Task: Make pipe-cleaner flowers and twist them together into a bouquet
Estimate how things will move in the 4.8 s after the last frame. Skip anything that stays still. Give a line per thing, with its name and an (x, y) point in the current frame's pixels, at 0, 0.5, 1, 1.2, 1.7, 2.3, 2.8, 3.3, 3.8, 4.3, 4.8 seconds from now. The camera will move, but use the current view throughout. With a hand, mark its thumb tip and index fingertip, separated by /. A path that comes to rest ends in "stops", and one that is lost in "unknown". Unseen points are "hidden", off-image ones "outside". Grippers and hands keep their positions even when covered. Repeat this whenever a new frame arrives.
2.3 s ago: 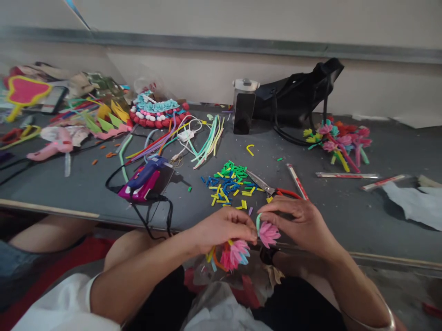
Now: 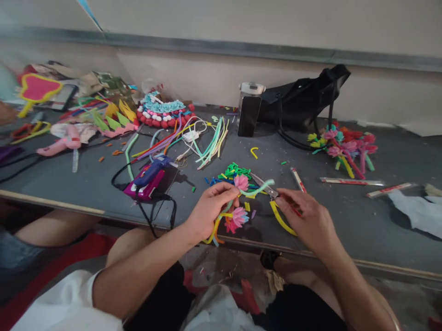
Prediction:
pipe-cleaner flower bunch: (235, 208) (225, 200) (231, 203) (243, 212) (258, 217) (261, 182) (256, 185) (252, 186) (247, 190) (263, 221) (259, 215)
left hand: (242, 190)/(238, 197) (230, 186)/(226, 185) (234, 187)/(230, 186) (246, 194)/(242, 193) (252, 194)/(254, 186) (263, 208)/(266, 207) (258, 208)/(259, 211) (263, 209)/(259, 208) (260, 204)/(254, 209) (256, 215)/(269, 216) (261, 208)/(258, 215)
right hand: (277, 203)/(275, 194) (286, 211)/(284, 197) (283, 203)/(286, 186) (280, 201)/(277, 187) (275, 202)/(272, 206) (273, 207)/(268, 215) (266, 205)/(265, 214) (262, 205)/(260, 212) (259, 209)/(257, 213) (270, 212)/(269, 216) (269, 214)/(268, 217)

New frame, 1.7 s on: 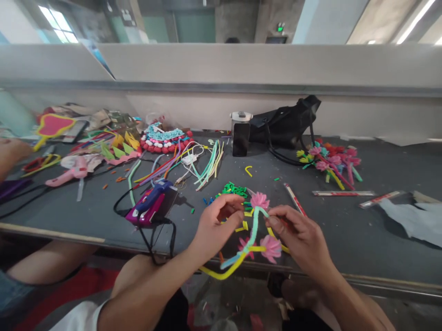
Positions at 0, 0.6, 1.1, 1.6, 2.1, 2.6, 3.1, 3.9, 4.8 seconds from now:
pipe-cleaner flower bunch: (254, 235) (255, 202) (251, 205) (247, 205) (244, 210) (260, 239) (256, 234) (254, 234) (244, 254)
left hand: (247, 213)/(249, 206) (257, 227)/(261, 226) (254, 227)/(256, 230) (258, 228)/(256, 227) (256, 223)/(251, 228) (253, 234)/(265, 234) (257, 227)/(255, 234) (254, 226)/(250, 237) (260, 242)/(257, 247)
right hand: (269, 219)/(267, 224) (266, 225)/(264, 233) (261, 223)/(262, 232) (258, 223)/(258, 230) (256, 228)/(256, 232) (266, 230)/(266, 234) (265, 232)/(265, 235) (260, 233)/(260, 243) (258, 239)/(260, 237)

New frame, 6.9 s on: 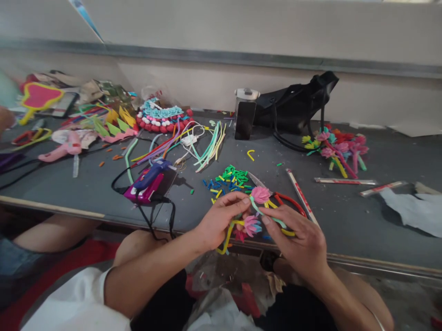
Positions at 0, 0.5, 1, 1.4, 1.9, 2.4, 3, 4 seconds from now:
pipe-cleaner flower bunch: (250, 217) (242, 232) (250, 250) (249, 250) (244, 233) (244, 230) (247, 236) (256, 231)
left hand: (254, 201)/(250, 205) (258, 217)/(253, 219) (272, 247)/(267, 256) (262, 240)/(253, 247) (259, 218)/(252, 221) (260, 217)/(253, 220) (257, 227)/(253, 226) (255, 227)/(247, 236)
right hand: (266, 219)/(258, 212) (263, 218)/(258, 215) (264, 225)/(265, 225) (265, 227)/(265, 231) (262, 229)/(256, 232) (258, 231)/(253, 232) (260, 224)/(256, 212) (262, 222)/(261, 226)

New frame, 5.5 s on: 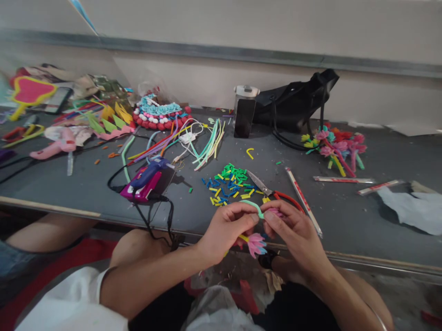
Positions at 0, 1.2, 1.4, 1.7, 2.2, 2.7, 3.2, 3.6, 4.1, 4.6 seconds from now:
pipe-cleaner flower bunch: (257, 232) (259, 227) (257, 235) (257, 236) (252, 235) (250, 228) (251, 238) (251, 238) (253, 236) (255, 241)
left hand: (263, 216)/(260, 216) (261, 220)/(264, 219) (256, 227)/(266, 229) (256, 226)/(257, 237) (258, 213)/(255, 219) (255, 208)/(251, 210) (262, 216)/(261, 212) (246, 235)/(251, 219) (249, 235)/(253, 219) (247, 237)/(254, 233)
right hand: (266, 213)/(260, 211) (268, 209)/(272, 195) (263, 219)/(260, 206) (264, 220)/(260, 219) (266, 225)/(259, 222) (266, 223)/(259, 217) (264, 228)/(260, 226) (264, 230)/(259, 233) (262, 223)/(261, 227) (258, 227)/(259, 229)

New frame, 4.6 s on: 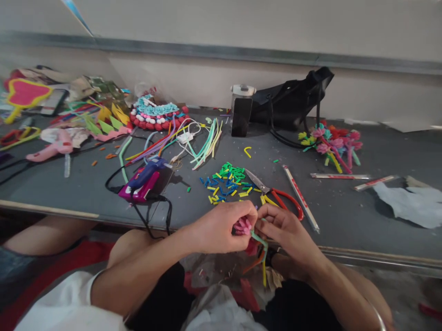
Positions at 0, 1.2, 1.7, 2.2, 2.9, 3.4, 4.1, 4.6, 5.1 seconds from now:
pipe-cleaner flower bunch: (253, 237) outside (266, 310) outside outside outside outside outside outside
left hand: (244, 234)/(251, 230) outside (244, 329)/(235, 326) outside outside outside outside outside outside
right hand: (255, 224)/(256, 226) outside outside outside outside outside outside outside outside

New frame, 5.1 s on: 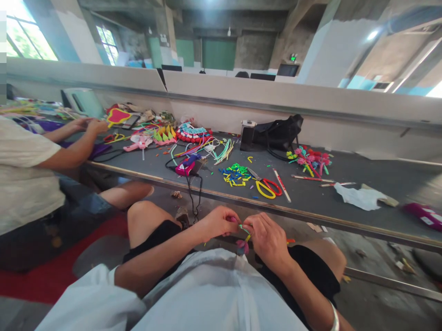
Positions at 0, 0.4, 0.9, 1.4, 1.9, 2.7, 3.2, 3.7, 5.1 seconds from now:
pipe-cleaner flower bunch: (243, 236) (247, 243) (258, 250) (249, 235) (242, 237) (247, 245) (246, 245) (257, 250) (246, 243)

